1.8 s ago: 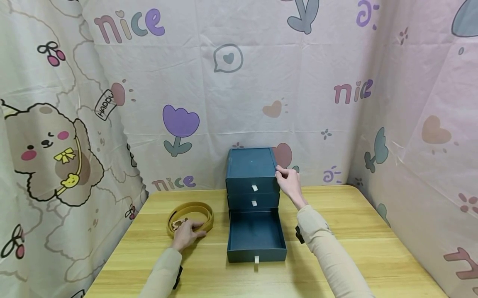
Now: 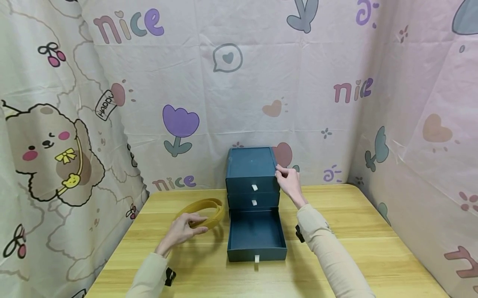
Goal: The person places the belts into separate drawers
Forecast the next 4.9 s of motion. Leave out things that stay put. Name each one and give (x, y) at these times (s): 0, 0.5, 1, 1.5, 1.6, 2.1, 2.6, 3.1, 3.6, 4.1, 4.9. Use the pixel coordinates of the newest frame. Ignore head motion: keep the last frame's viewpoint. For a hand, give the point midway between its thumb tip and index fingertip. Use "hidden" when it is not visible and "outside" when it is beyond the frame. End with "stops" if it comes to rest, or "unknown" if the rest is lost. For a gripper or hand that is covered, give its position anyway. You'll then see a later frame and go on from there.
coiled mustard-yellow belt: (200, 215) (211, 218) (218, 220) (231, 222) (234, 223) (246, 222) (254, 224) stops
left hand: (202, 227) (211, 234) (220, 236) (235, 237) (238, 237) (250, 237) (257, 238) (261, 238) (258, 239) stops

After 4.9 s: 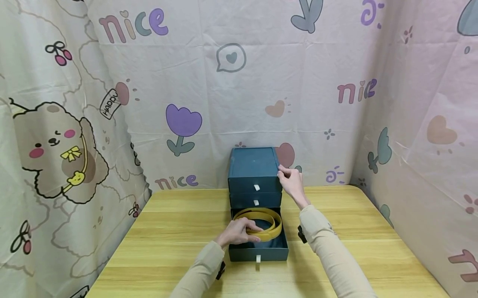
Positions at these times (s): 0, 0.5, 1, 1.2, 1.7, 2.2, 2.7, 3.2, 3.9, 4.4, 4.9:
left hand: (258, 240) (258, 243) (258, 246) (258, 247) (258, 248) (258, 248) (258, 243) (254, 238) (249, 244) (250, 257) (253, 264)

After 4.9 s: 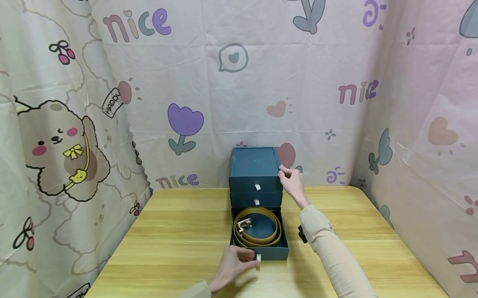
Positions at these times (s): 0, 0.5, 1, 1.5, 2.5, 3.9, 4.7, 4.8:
left hand: (253, 263) (256, 265) (256, 264) (255, 262) (256, 259) (256, 252) stops

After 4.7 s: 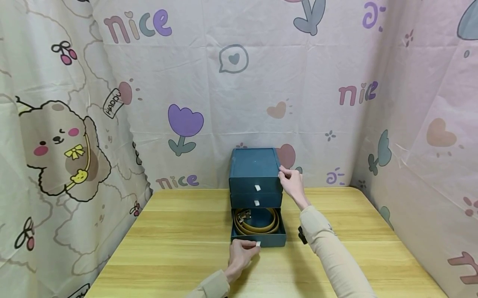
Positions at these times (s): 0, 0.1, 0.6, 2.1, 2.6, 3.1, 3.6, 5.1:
teal drawer with white pull tab: (258, 228) (258, 229) (258, 227) (257, 225) (257, 223) (257, 222) (257, 221) (256, 217)
left hand: (255, 250) (255, 250) (255, 246) (255, 238) (254, 237) (255, 235) (254, 233) (253, 226)

